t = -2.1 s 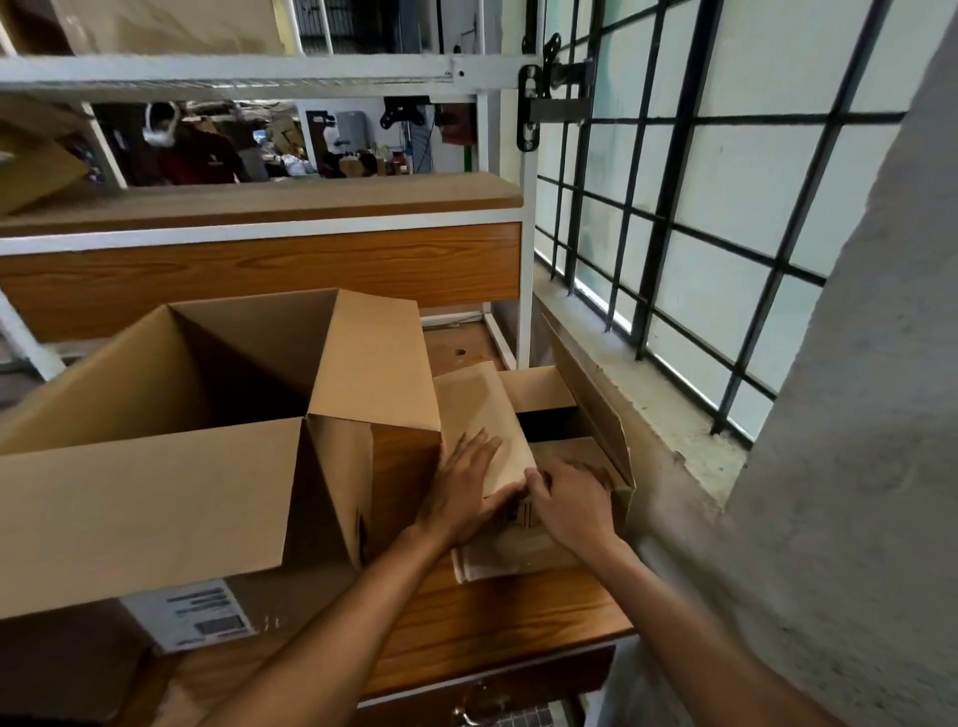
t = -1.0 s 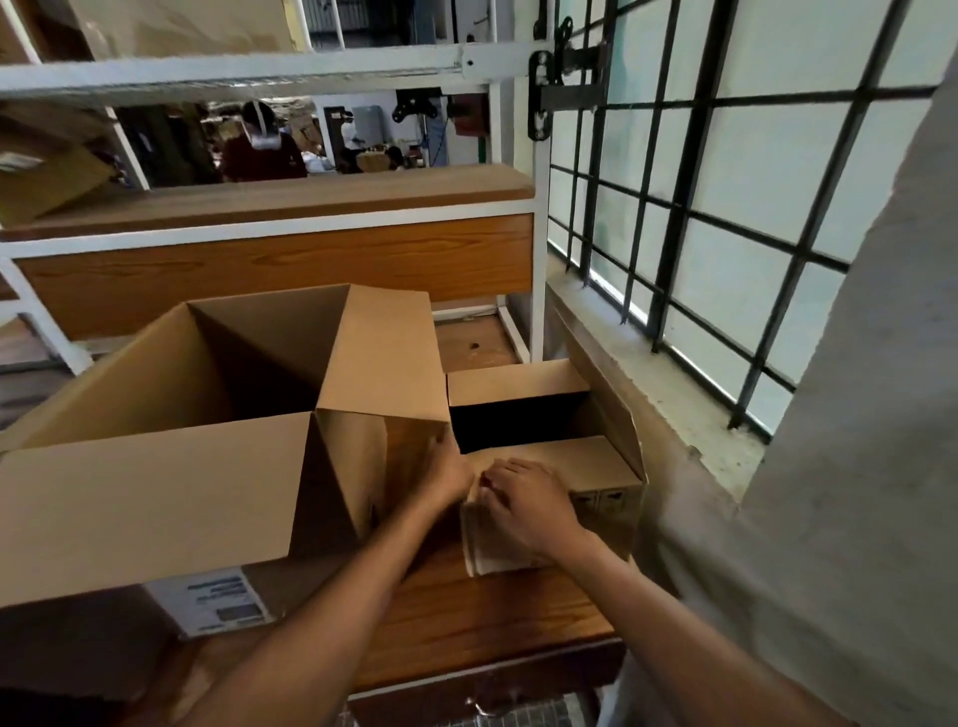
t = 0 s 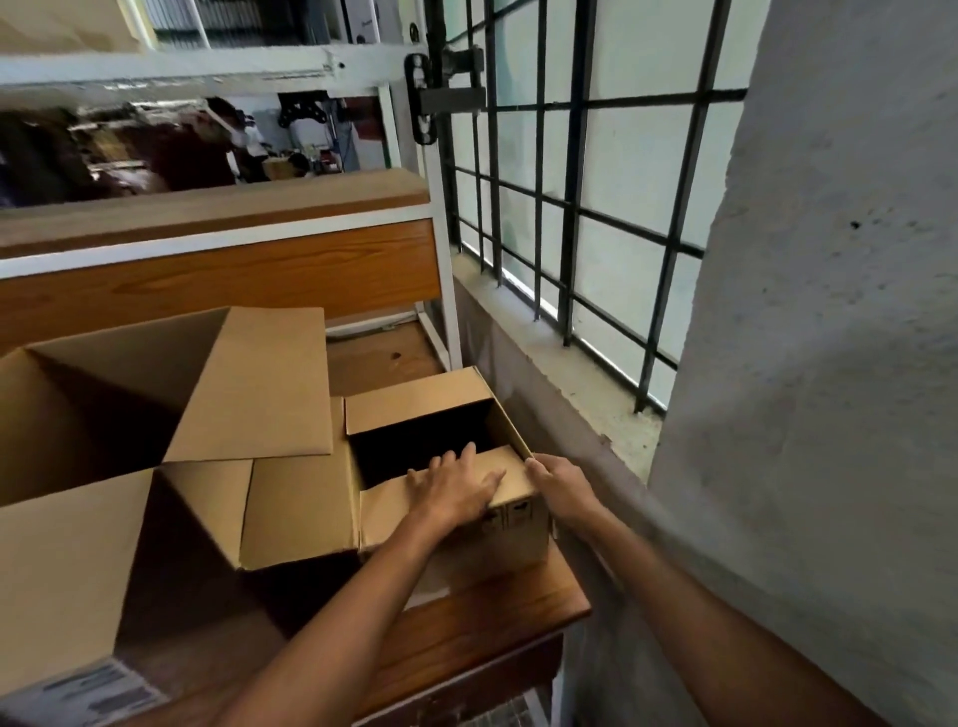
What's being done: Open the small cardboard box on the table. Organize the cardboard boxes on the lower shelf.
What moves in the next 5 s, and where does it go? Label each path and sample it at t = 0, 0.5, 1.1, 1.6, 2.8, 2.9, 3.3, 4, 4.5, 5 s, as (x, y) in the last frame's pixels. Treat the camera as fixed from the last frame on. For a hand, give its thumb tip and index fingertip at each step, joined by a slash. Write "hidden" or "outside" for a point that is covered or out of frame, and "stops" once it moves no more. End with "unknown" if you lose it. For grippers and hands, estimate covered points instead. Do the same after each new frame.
small cardboard box: (442, 487) (451, 490) (446, 478) (455, 517) (468, 508) (464, 505) (467, 501) (441, 506) stops
left hand: (500, 469)/(468, 444) (488, 400)/(491, 403) (476, 566)/(473, 551) (476, 507)/(465, 523) (407, 402)/(398, 403) (409, 399)/(398, 398) (385, 447)/(358, 419) outside/(299, 672) outside unknown
right hand: (528, 460)/(516, 464) (549, 395)/(525, 414) (533, 546)/(518, 528) (514, 506)/(504, 505) (465, 395)/(455, 377) (472, 401)/(465, 372) (501, 413)/(495, 381) outside/(448, 660) outside unknown

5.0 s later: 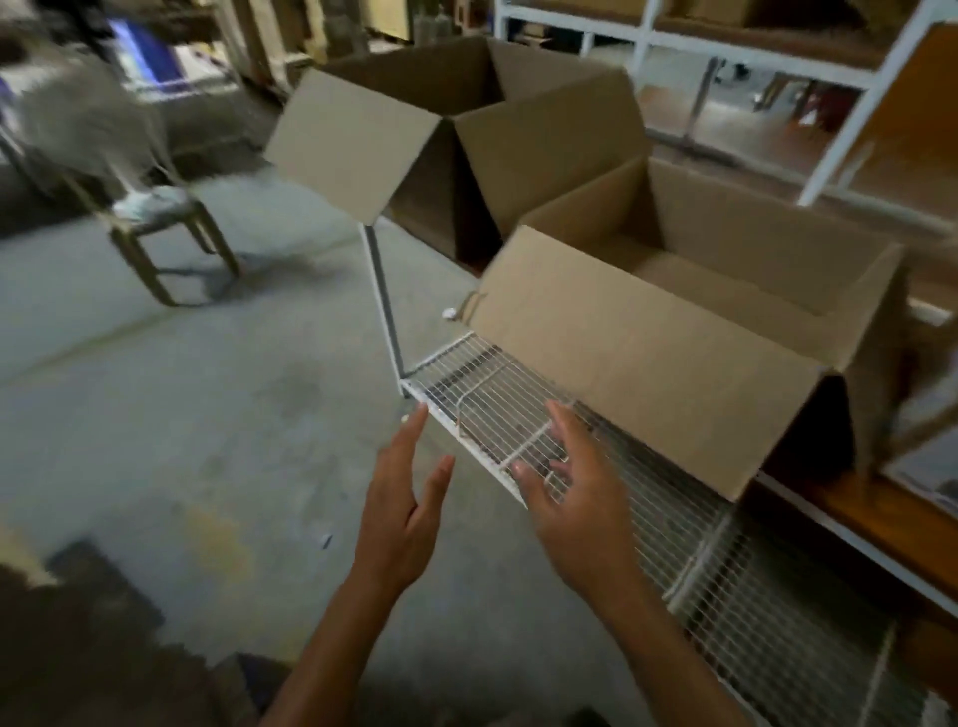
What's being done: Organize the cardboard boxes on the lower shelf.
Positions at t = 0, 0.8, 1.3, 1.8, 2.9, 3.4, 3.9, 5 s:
wide shallow cardboard box with torn flap: (696, 307) (696, 307) (696, 307) (696, 307) (702, 336) (686, 313) (668, 315) (684, 368)
left hand: (445, 454)/(424, 403) (362, 237)/(357, 226) (435, 218)/(443, 217) (554, 221)/(567, 227) (558, 204)/(556, 207) (533, 186)/(533, 197) (537, 200)/(524, 217) (552, 212)/(588, 177)
right hand: (514, 461)/(548, 394) (392, 230)/(403, 217) (456, 227)/(468, 224) (571, 256)/(591, 252) (593, 243)/(582, 270) (514, 230)/(542, 226) (529, 218)/(535, 238) (564, 241)/(557, 273)

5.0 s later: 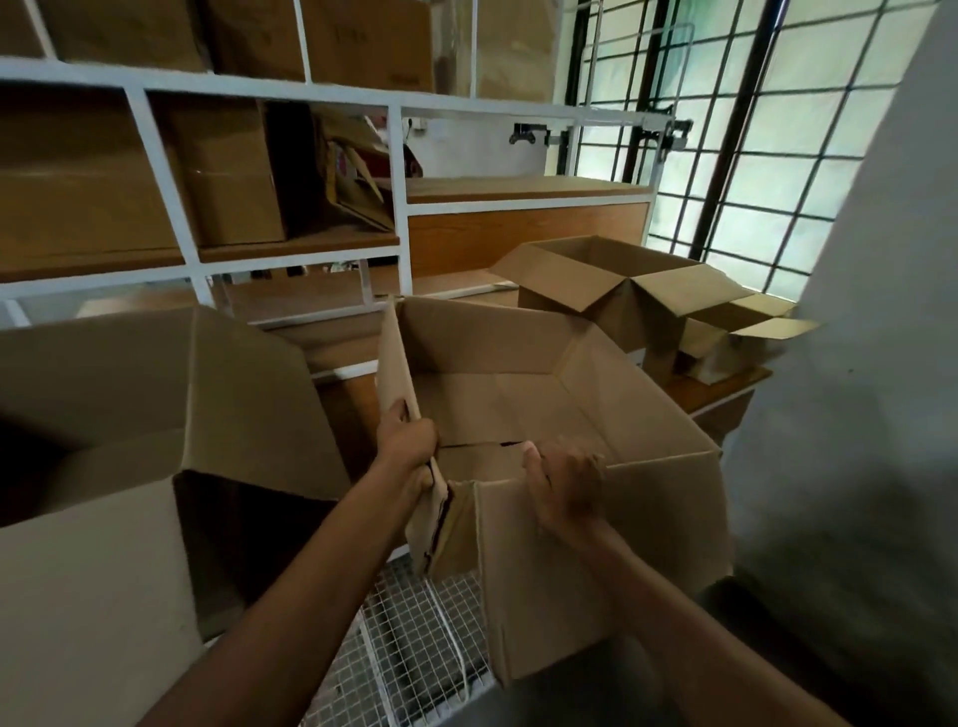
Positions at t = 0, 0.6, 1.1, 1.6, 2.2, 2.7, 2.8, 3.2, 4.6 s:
wide shallow cardboard box with torn flap: (546, 450) (576, 477) (14, 374) hidden outside outside outside outside outside
left hand: (434, 441)/(402, 396) (330, 435)/(318, 346) outside unknown
right hand: (535, 442)/(529, 469) (587, 450)/(566, 480) (38, 321)/(111, 397) unknown

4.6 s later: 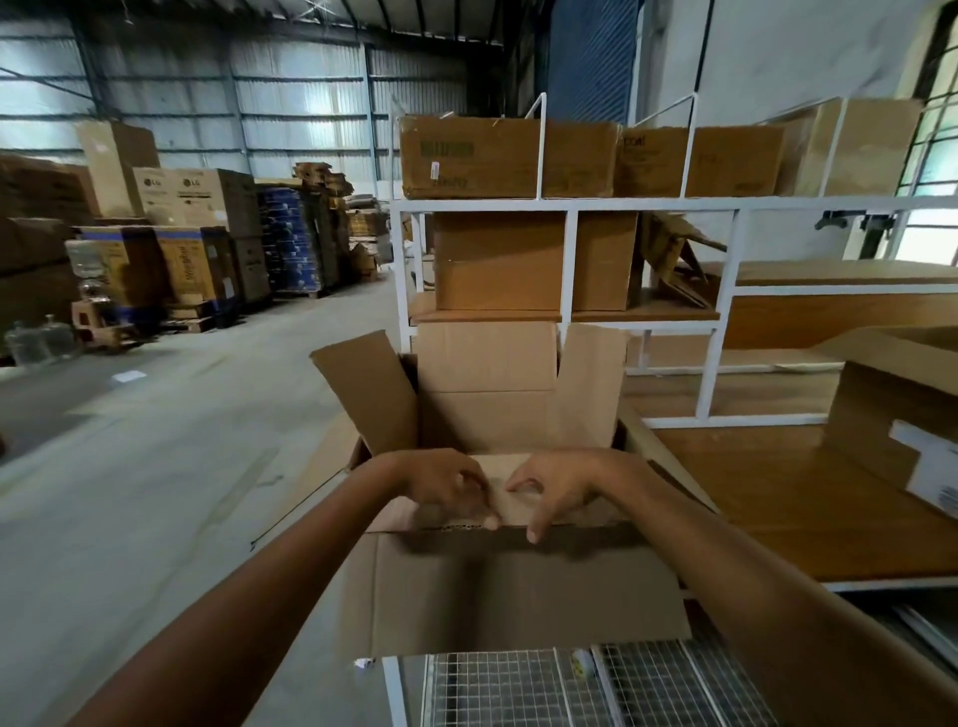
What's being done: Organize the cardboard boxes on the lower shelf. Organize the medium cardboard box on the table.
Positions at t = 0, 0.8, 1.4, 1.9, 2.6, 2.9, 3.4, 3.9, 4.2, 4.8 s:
wide shallow cardboard box with torn flap: (486, 442) (495, 410) (494, 404) (495, 409) (639, 371) stops
left hand: (483, 513)/(489, 484) (477, 430)/(463, 421) (514, 382)/(491, 409) (522, 407)/(508, 415) (917, 654)/(885, 607) outside outside outside outside outside
right hand: (523, 530)/(503, 484) (515, 398)/(523, 413) (520, 413)/(526, 417) (527, 443)/(528, 433) outside outside outside outside outside outside

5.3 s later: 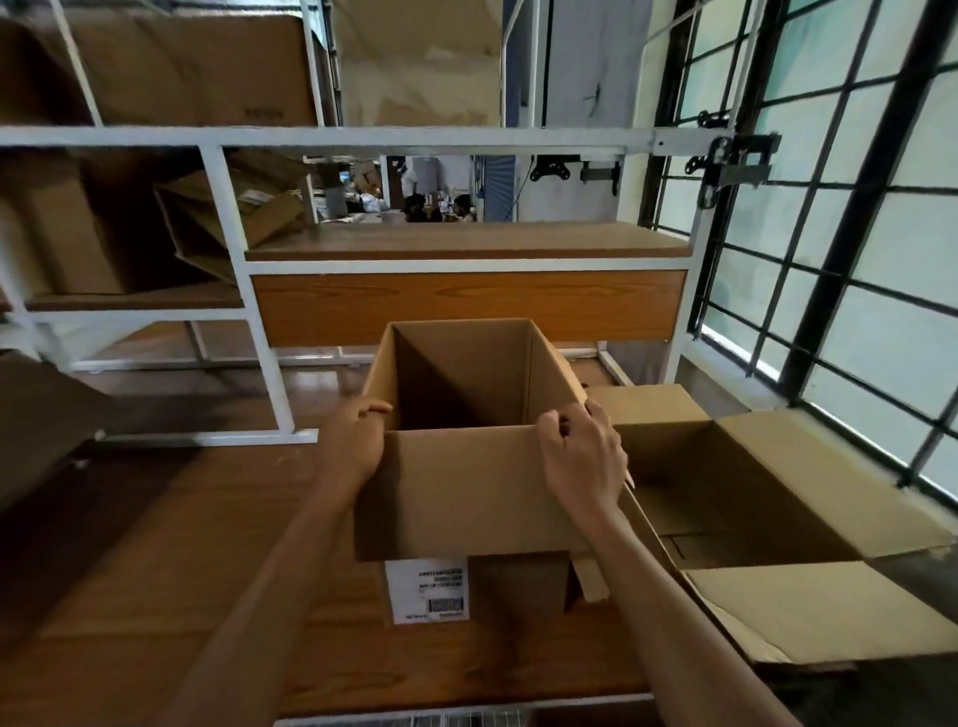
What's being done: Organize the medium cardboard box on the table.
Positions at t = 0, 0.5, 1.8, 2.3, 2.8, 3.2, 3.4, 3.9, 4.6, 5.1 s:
medium cardboard box with white label: (467, 457) (466, 471) (264, 572) (238, 515) (221, 488) (226, 494) (199, 519) (50, 536) outside outside
left hand: (372, 408)/(391, 402) (371, 473)/(371, 484) outside unknown
right hand: (548, 411)/(545, 425) (569, 467)/(588, 448) (174, 600)/(366, 647) (116, 505)/(230, 537) (124, 459)/(154, 474) (43, 535)/(33, 547) outside outside unknown

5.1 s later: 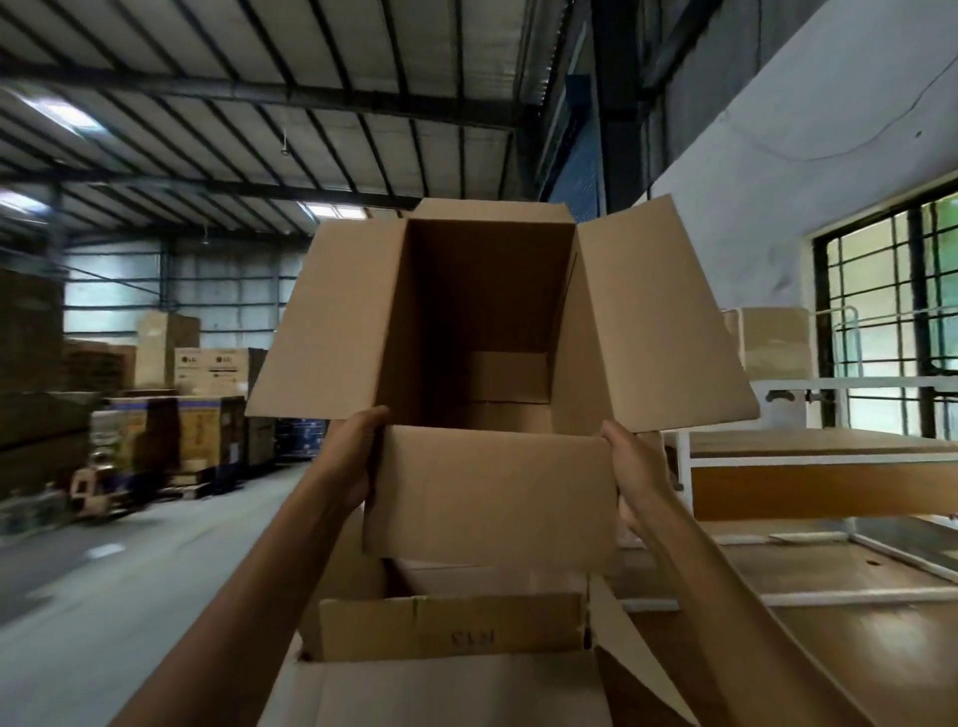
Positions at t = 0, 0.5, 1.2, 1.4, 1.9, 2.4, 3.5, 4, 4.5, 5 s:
medium cardboard box with white label: (491, 397) (450, 527) (433, 566) (439, 574) (447, 579) (453, 562) (442, 561) (449, 560) (518, 591) hidden
left hand: (388, 407)/(394, 418) (373, 537)/(381, 544) (406, 567)/(397, 562) (426, 572)/(415, 598) (410, 575)/(401, 532) (413, 496)/(404, 510) (427, 535)/(423, 551) (462, 582)/(459, 591) outside outside
right hand: (596, 428)/(592, 435) (541, 526)/(538, 537) (485, 569)/(488, 568) (455, 582)/(473, 608) (487, 579)/(498, 558) (480, 524)/(499, 510) (482, 543)/(494, 556) (464, 604)/(469, 581) outside outside

